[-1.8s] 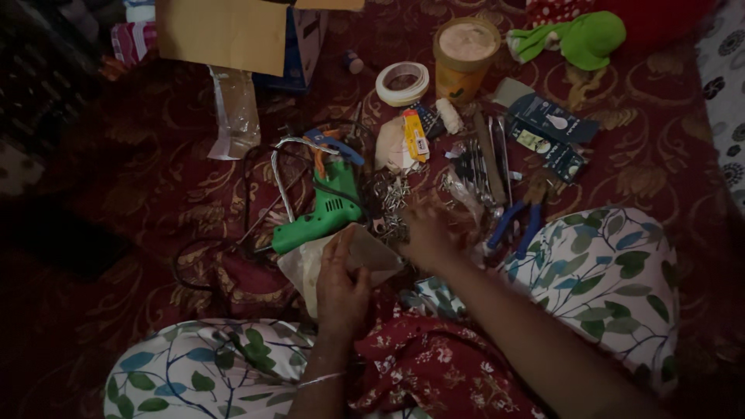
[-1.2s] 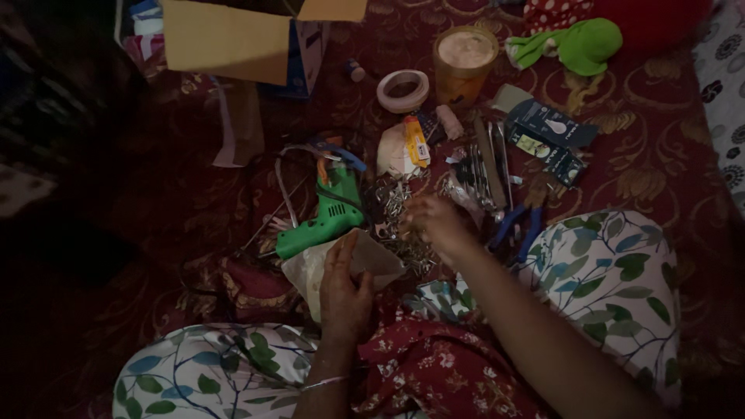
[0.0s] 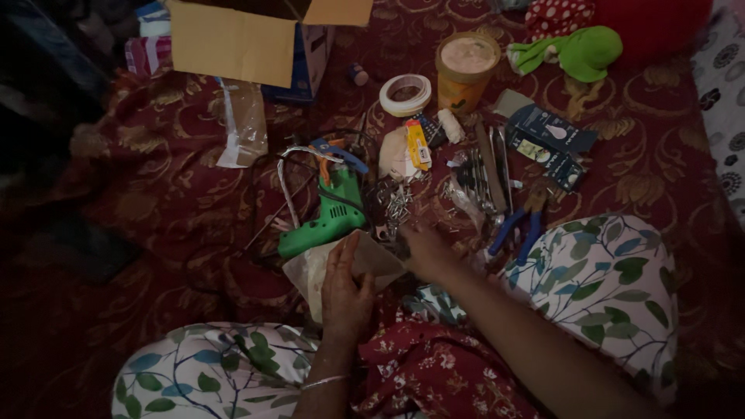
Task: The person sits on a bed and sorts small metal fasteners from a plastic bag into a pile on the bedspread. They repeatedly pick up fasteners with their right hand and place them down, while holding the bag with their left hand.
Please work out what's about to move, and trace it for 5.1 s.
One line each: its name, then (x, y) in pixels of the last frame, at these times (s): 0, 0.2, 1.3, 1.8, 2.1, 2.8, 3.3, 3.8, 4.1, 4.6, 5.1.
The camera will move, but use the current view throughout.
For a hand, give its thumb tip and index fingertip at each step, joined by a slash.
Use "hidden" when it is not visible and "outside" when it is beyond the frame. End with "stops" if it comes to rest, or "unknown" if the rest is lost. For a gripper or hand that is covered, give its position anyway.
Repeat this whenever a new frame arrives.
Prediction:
bunch of small metal screws: (398, 221) (400, 227) (403, 239) (400, 232) (399, 235) (398, 229) (405, 230) (397, 247) (393, 250) (389, 253) (383, 255)
right hand: (404, 265)/(403, 232) (406, 261)/(405, 245) (405, 240)/(401, 221) (414, 280)/(404, 235) (404, 248)/(403, 227) (401, 263)/(395, 230) (413, 219)/(408, 219) (393, 226)/(381, 231) (387, 230)/(373, 239) (381, 232)/(369, 241) (388, 231)/(371, 239)

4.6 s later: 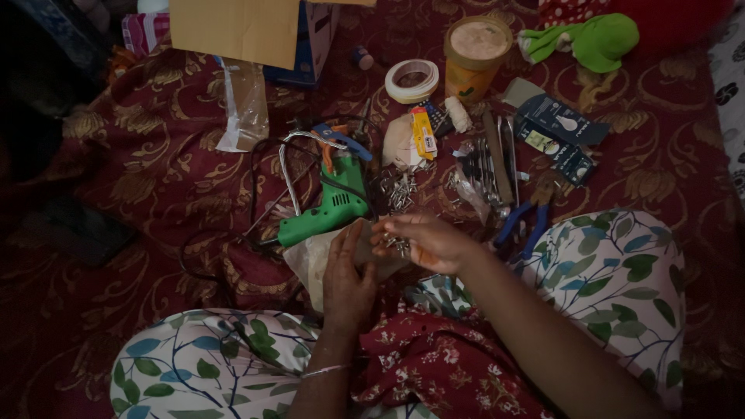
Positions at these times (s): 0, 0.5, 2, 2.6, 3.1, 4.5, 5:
bunch of small metal screws: (396, 243) (389, 245) (402, 211) (402, 211) (402, 217) (401, 229) (409, 218)
right hand: (387, 222)/(374, 231) (394, 221)/(376, 230) (386, 263)/(366, 245) (412, 230)/(420, 212) (408, 255)/(404, 218) (399, 239)/(395, 225) (459, 231)/(447, 206)

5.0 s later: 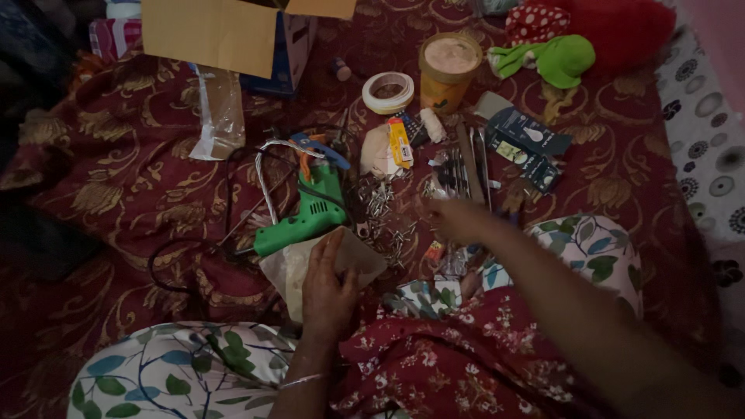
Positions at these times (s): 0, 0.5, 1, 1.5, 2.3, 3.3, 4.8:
right hand: (436, 237)/(424, 213) (441, 251)/(426, 221) (458, 293)/(450, 280) (492, 274)/(473, 252) (390, 267)/(378, 235) (393, 212)/(388, 210) (396, 219)/(388, 209)

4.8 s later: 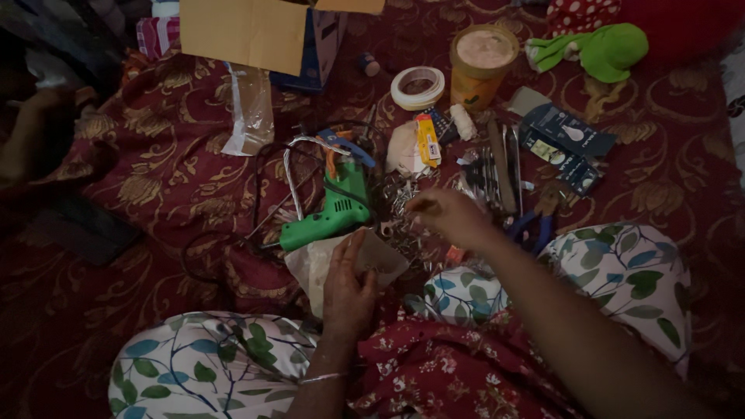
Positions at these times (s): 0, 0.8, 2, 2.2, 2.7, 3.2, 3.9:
bunch of small metal screws: (410, 226) (407, 223) (411, 224) (409, 226) (399, 210) (412, 232) (405, 220)
left hand: (371, 275)/(360, 231) (342, 264)/(332, 227) (357, 269)/(347, 227) stops
right hand: (419, 220)/(411, 210) (408, 255)/(406, 242) (411, 226)/(413, 202) (396, 230)/(405, 185) (396, 241)/(397, 212) (428, 233)/(421, 218) (404, 261)/(394, 237)

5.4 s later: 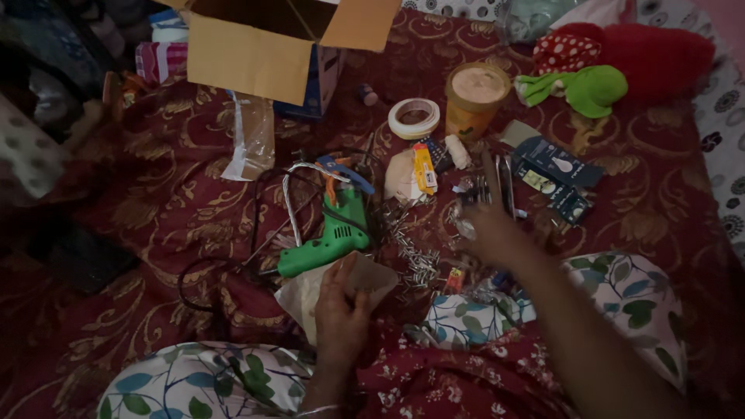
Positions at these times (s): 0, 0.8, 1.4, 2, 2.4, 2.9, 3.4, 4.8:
right hand: (464, 246)/(465, 226) (439, 222)/(442, 207) (443, 217)/(447, 207) (441, 224)/(443, 211) (411, 258)/(405, 242) (415, 228)/(415, 209) (404, 233)/(397, 220) (400, 248)/(403, 221)

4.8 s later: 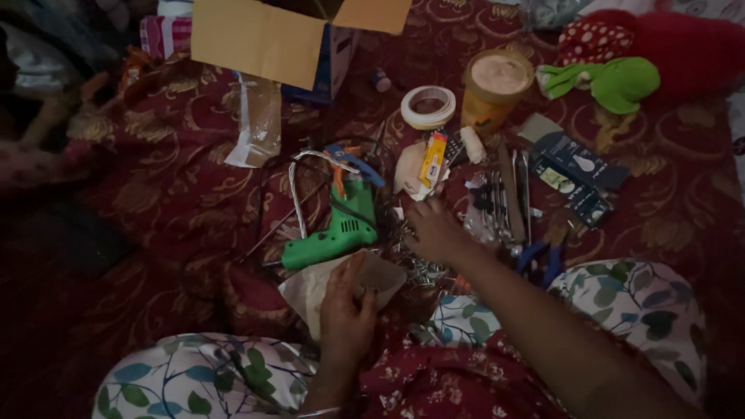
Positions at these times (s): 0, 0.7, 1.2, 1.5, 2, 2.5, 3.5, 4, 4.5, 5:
translucent plastic bag: (342, 289) (342, 287) (345, 289) (325, 294) (338, 285) (341, 282) (339, 286) (341, 283) stops
green electric drill: (345, 232) (345, 232) (345, 232) (345, 232) (314, 197) (303, 199) (344, 233) stops
bunch of small metal screws: (421, 262) (429, 277) (437, 267) (437, 267) (437, 267) (437, 267) (402, 278) (416, 288) (409, 282) (399, 279)
small blue-handled cutter: (359, 164) (359, 164) (359, 164) (359, 164) (353, 152) (361, 149) (387, 172) stops
orange-handled tool: (339, 177) (339, 177) (339, 177) (339, 177) (325, 158) (334, 149) (368, 178) stops
white cord: (292, 175) (292, 175) (292, 175) (292, 175) (295, 155) (294, 149) (287, 167) stops
left hand: (369, 292)/(360, 251) (362, 291)/(350, 253) (327, 296)/(326, 255) (294, 279)/(277, 259) (314, 282)/(307, 257) (329, 294)/(314, 252) (324, 284)/(305, 250) (341, 300)/(331, 254) (347, 303)/(337, 262) (346, 292)/(334, 254)
right hand: (409, 243)/(413, 215) (413, 268)/(410, 249) (397, 268)/(393, 244) (383, 274)/(388, 245) (332, 242)/(338, 196) (335, 218)/(335, 182) (383, 263)/(385, 249) (374, 253)/(373, 248) (407, 264)/(399, 256) (396, 269)/(390, 257)

